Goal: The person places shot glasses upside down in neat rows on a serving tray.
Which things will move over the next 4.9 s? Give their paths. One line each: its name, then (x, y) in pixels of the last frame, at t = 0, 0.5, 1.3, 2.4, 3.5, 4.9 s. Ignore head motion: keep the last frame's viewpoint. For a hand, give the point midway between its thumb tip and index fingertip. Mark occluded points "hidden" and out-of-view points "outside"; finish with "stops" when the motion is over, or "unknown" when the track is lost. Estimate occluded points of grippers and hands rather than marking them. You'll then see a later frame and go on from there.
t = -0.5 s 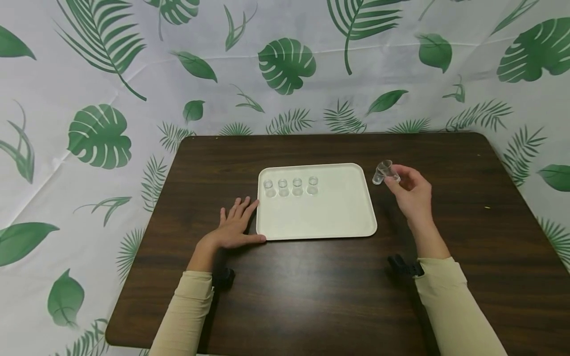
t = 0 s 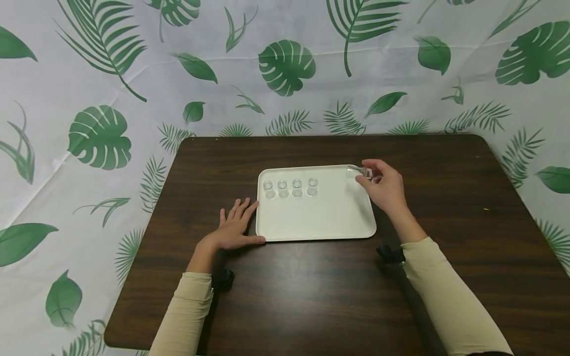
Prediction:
clear shot glass: (359, 172) (339, 179) (330, 184) stops
right hand: (363, 170) (341, 175) (329, 179) (331, 181) (384, 173) (386, 174)

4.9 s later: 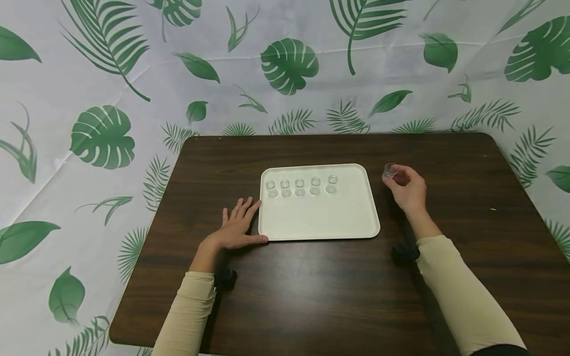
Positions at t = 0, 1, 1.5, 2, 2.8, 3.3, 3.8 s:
clear shot glass: (390, 172) (382, 164) (363, 174) (348, 185) (343, 184) stops
right hand: (390, 173) (383, 164) (367, 172) (355, 180) (349, 185) stops

